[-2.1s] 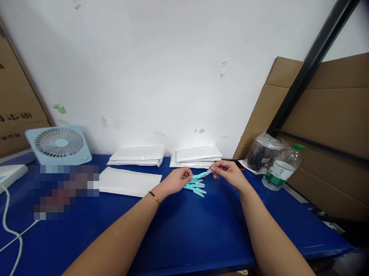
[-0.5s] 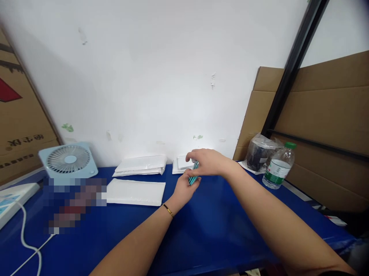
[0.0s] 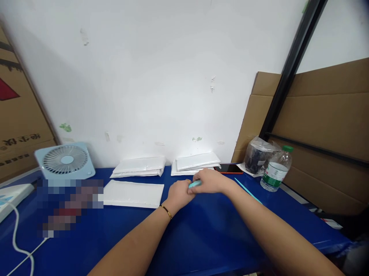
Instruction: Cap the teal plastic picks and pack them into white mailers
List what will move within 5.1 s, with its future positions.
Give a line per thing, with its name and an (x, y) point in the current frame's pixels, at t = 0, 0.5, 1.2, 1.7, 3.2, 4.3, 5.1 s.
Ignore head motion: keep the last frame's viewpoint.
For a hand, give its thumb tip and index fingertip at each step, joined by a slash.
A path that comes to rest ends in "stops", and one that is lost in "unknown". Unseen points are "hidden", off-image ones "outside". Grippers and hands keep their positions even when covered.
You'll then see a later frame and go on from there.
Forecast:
white bubble mailer: (131, 194) (131, 194) (130, 199) (180, 183) (170, 216) (171, 222) (194, 210)
bunch of teal plastic picks: (195, 185) (194, 190) (212, 202) (249, 201) (215, 188) (205, 217) hidden
left hand: (195, 190)/(192, 189) (190, 194)/(188, 191) (164, 199)/(162, 195) (154, 192)/(148, 173) (179, 227)/(182, 188) (184, 236)/(187, 199) (182, 213)/(178, 181)
right hand: (190, 189)/(198, 187) (201, 190)/(199, 187) (214, 218)/(219, 216) (246, 217)/(254, 219) (221, 202)/(222, 200) (216, 186)/(206, 182) (215, 174)/(219, 180)

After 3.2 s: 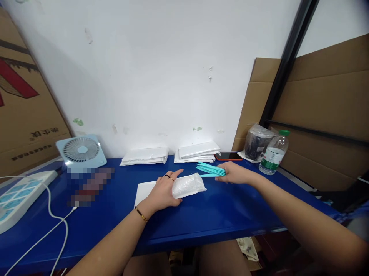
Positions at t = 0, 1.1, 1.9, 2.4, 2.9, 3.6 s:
white bubble mailer: (171, 189) (172, 194) (190, 180) (197, 156) (187, 168) (175, 183)
bunch of teal plastic picks: (212, 170) (203, 193) hidden hidden hidden hidden
left hand: (181, 201)/(183, 170) (184, 208)/(187, 180) (182, 188)/(178, 162) (189, 176)/(184, 153) (190, 181)/(192, 174) (182, 176)/(196, 183)
right hand: (217, 181)/(219, 180) (213, 167)/(205, 166) (211, 155)/(215, 161) (203, 127)/(208, 131) (181, 131)/(188, 134) (207, 167)/(204, 164)

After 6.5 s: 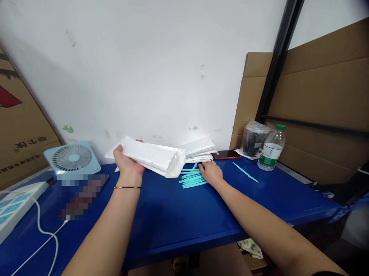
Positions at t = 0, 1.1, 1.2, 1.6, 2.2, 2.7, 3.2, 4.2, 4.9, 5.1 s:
bunch of teal plastic picks: (193, 178) (197, 183) (197, 183) (200, 182) (196, 195) stops
teal plastic pick: hidden hidden hidden (193, 165) (190, 173) (188, 178) (188, 178) (188, 178) hidden hidden
right hand: (200, 165)/(202, 169) (204, 171)/(203, 170) (206, 169)/(205, 168) (204, 165)/(203, 165) (197, 173)/(197, 169) (205, 182)/(204, 180) (203, 175)/(204, 173) (204, 182)/(204, 179) (210, 188)/(210, 185) (203, 189)/(204, 186)

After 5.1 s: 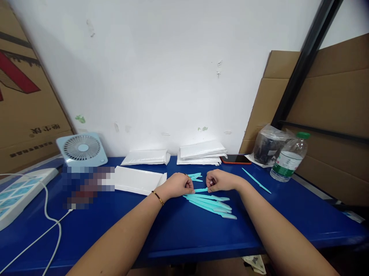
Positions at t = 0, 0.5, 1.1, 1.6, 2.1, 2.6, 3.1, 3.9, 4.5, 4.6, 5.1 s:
teal plastic pick: (200, 190) (195, 179) hidden hidden hidden hidden hidden hidden hidden hidden hidden
teal plastic pick: hidden (204, 193) (194, 175) hidden hidden hidden hidden hidden hidden hidden hidden
teal plastic pick: hidden hidden (208, 197) (204, 193) (199, 182) hidden hidden hidden hidden hidden hidden
teal plastic pick: hidden hidden hidden hidden (207, 201) (200, 187) (203, 188) hidden hidden hidden hidden
teal plastic pick: hidden hidden hidden hidden hidden hidden hidden (206, 203) (199, 186) hidden hidden
teal plastic pick: hidden hidden hidden hidden hidden hidden hidden hidden (209, 206) (209, 206) (192, 178)
left hand: (194, 192)/(192, 191) (191, 183)/(187, 181) (189, 180)/(185, 181) (200, 195)/(196, 192) (195, 189)/(192, 185) (194, 184)/(191, 186) (196, 188)/(191, 185) (195, 203)/(191, 200) (195, 191)/(192, 186) (199, 200)/(196, 195) (188, 182)/(185, 180)
right hand: (210, 193)/(210, 190) (214, 183)/(215, 180) (214, 184)/(216, 181) (219, 199)/(217, 195) (218, 178)/(218, 177) (215, 188)/(216, 186) (219, 193)/(217, 188) (216, 181)/(217, 181) (217, 177)/(218, 176) (217, 178)/(218, 178) (214, 182)/(217, 181)

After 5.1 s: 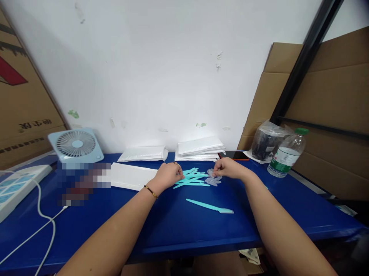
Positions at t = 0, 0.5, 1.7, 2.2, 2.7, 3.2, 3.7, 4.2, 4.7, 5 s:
teal plastic pick: (209, 207) (205, 190) hidden hidden hidden hidden hidden hidden hidden hidden
teal plastic pick: hidden hidden (195, 175) (191, 177) (190, 176) (192, 168) (193, 169) (190, 169) (192, 170) (193, 172)
clear plastic cap: hidden hidden hidden hidden (211, 172) (208, 163) (205, 167) (203, 166) (202, 168) (199, 171)
left hand: (185, 178)/(183, 177) (198, 192)/(194, 191) (193, 181)/(190, 172) (184, 177)/(185, 178) (182, 176)/(181, 178) (186, 170)/(185, 171) (185, 169)/(184, 172) (184, 169)/(184, 172) (186, 170)/(184, 173) (186, 171)/(186, 174)
right hand: (212, 178)/(214, 177) (218, 191)/(216, 189) (216, 171)/(214, 170) (216, 173)/(214, 171) (214, 173)/(213, 173) (211, 167)/(211, 166) (206, 170)/(206, 167) (206, 169)/(206, 167) (205, 171)/(205, 169) (203, 172)/(202, 170)

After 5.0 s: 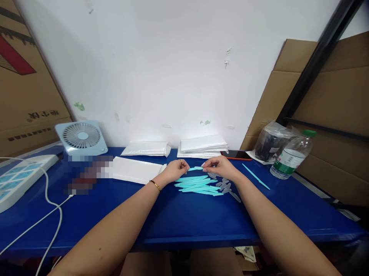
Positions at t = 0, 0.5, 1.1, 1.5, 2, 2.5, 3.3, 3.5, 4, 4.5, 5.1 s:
teal plastic pick: hidden (199, 178) (198, 166) (197, 166) (190, 164) stops
clear plastic cap: hidden (213, 166) (212, 159) (205, 161) hidden hidden hidden hidden hidden hidden hidden
clear plastic cap: hidden hidden hidden hidden (211, 174) (211, 174) (217, 170) (215, 171) (214, 171) (209, 174) (205, 174)
left hand: (189, 167)/(188, 170) (193, 180)/(191, 178) (192, 170)/(189, 173) (192, 169)/(189, 172) (191, 178)/(189, 174) (188, 175)/(188, 178) (190, 178)/(190, 176) (189, 178)/(189, 179) (186, 175)/(187, 179) (188, 174)/(188, 178) (187, 172)/(187, 174)
right hand: (205, 168)/(204, 167) (213, 167)/(213, 165) (213, 156)/(213, 155) (209, 159)/(208, 158) (212, 175)/(213, 175) (212, 176)/(213, 175) (217, 166)/(215, 166) (216, 172)/(214, 170) (213, 169)/(212, 169) (211, 177)/(211, 175) (207, 175)/(204, 174)

